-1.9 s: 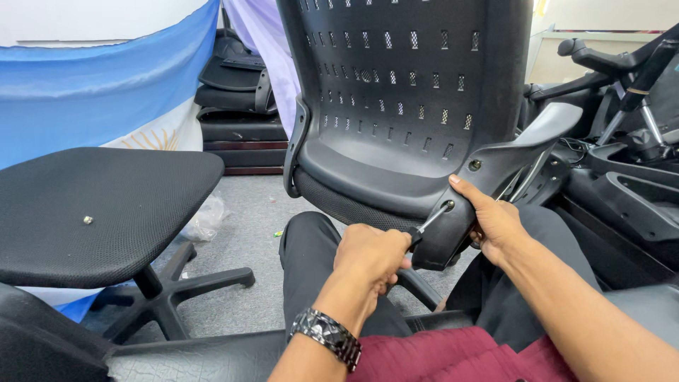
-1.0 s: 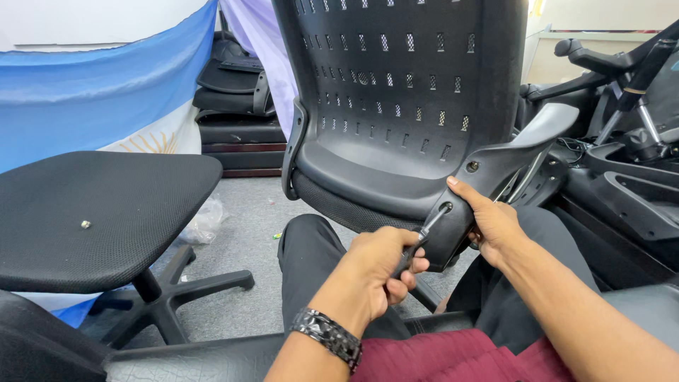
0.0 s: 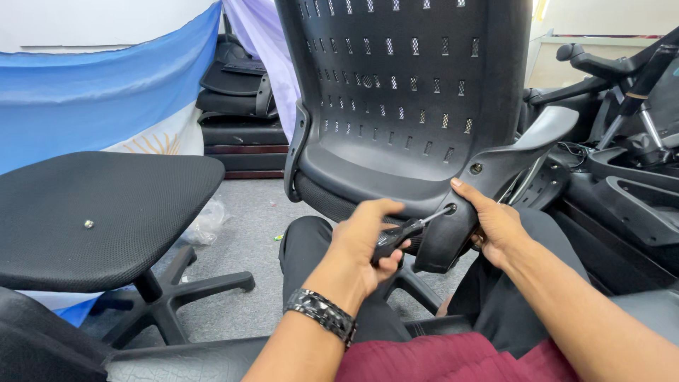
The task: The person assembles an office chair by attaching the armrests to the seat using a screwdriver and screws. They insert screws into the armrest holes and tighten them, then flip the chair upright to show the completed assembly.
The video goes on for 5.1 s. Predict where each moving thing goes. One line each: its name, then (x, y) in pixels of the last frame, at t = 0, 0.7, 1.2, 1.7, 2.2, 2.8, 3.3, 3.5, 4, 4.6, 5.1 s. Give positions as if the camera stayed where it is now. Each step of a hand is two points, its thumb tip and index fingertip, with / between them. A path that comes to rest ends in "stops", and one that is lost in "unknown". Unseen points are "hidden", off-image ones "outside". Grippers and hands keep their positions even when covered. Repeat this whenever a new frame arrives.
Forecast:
black-handled screwdriver: (406, 230) (409, 238) (421, 228) (421, 229) (411, 235) (421, 226) (420, 228) (427, 224) (420, 227) (419, 230) (407, 238)
left hand: (400, 204)/(406, 234) (413, 219)/(417, 239) (417, 244)/(412, 253) (421, 224)/(414, 242) (405, 225)/(408, 238) (419, 242)/(401, 244) (417, 237)/(406, 251) (417, 249)/(410, 250) (413, 228)/(401, 252) (421, 239)/(406, 263) (413, 228)/(410, 251)

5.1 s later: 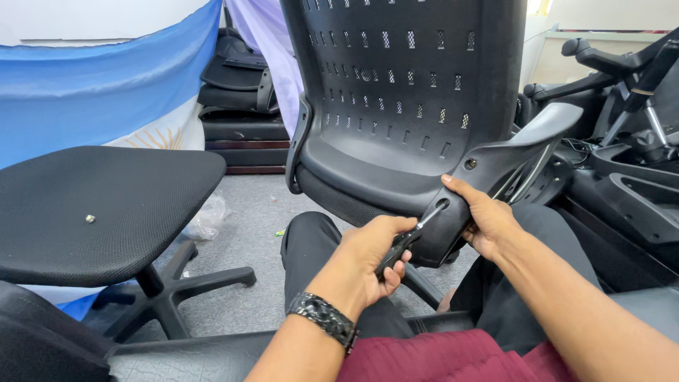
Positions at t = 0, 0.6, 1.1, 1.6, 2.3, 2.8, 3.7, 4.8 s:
black-handled screwdriver: (408, 237) (421, 230) (415, 228) (425, 223) (424, 231) (430, 228) (430, 239) (431, 226)
left hand: (415, 226)/(411, 250) (427, 241)/(409, 250) (402, 206)/(420, 230) (423, 229)/(418, 249) (422, 238)/(412, 244) (427, 233)/(425, 255) (428, 226)/(432, 244) (438, 235)/(420, 233)
right hand: (448, 181)/(453, 198) (447, 182)/(452, 194) (449, 198)/(452, 202) (450, 200)/(449, 201) (451, 199)/(451, 201) (451, 202)/(449, 202) (452, 199)/(448, 201) (469, 188)/(459, 197)

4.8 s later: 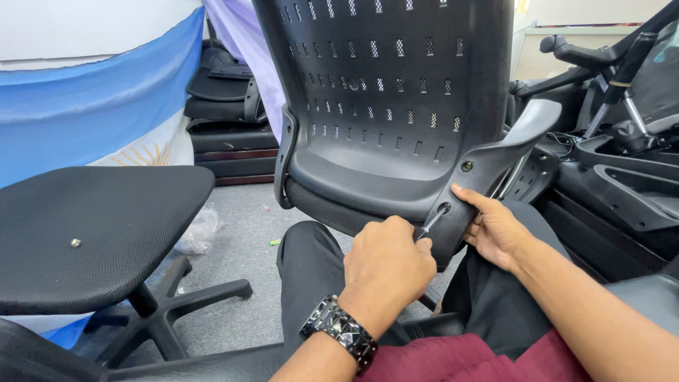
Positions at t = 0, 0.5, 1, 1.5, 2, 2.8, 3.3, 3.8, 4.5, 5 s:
black-handled screwdriver: (421, 231) (386, 214) (384, 197) (412, 182) (426, 181) (343, 163) (330, 181) (335, 190) (367, 193) (399, 192)
black office chair with armrests: (403, 146) (400, 150) (403, 151) (397, 142) (395, 145) (356, 156) (361, 143) (364, 148) stops
left hand: (429, 240)/(412, 239) (396, 224)/(386, 236) (403, 227)/(395, 226) (437, 199)/(414, 202) (433, 221)/(403, 171) (360, 179)/(353, 186) (368, 179)/(347, 199) (357, 208)/(356, 215) (385, 171)/(381, 220) (355, 136)/(396, 211)
right hand: (459, 189)/(450, 198) (459, 193)/(458, 212) (458, 196)/(462, 215) (420, 216)/(417, 229) (498, 175)/(540, 150) (458, 135)/(463, 144) (432, 156)/(417, 182) (431, 199)/(429, 207) (468, 151)/(474, 203) (504, 121)/(494, 194)

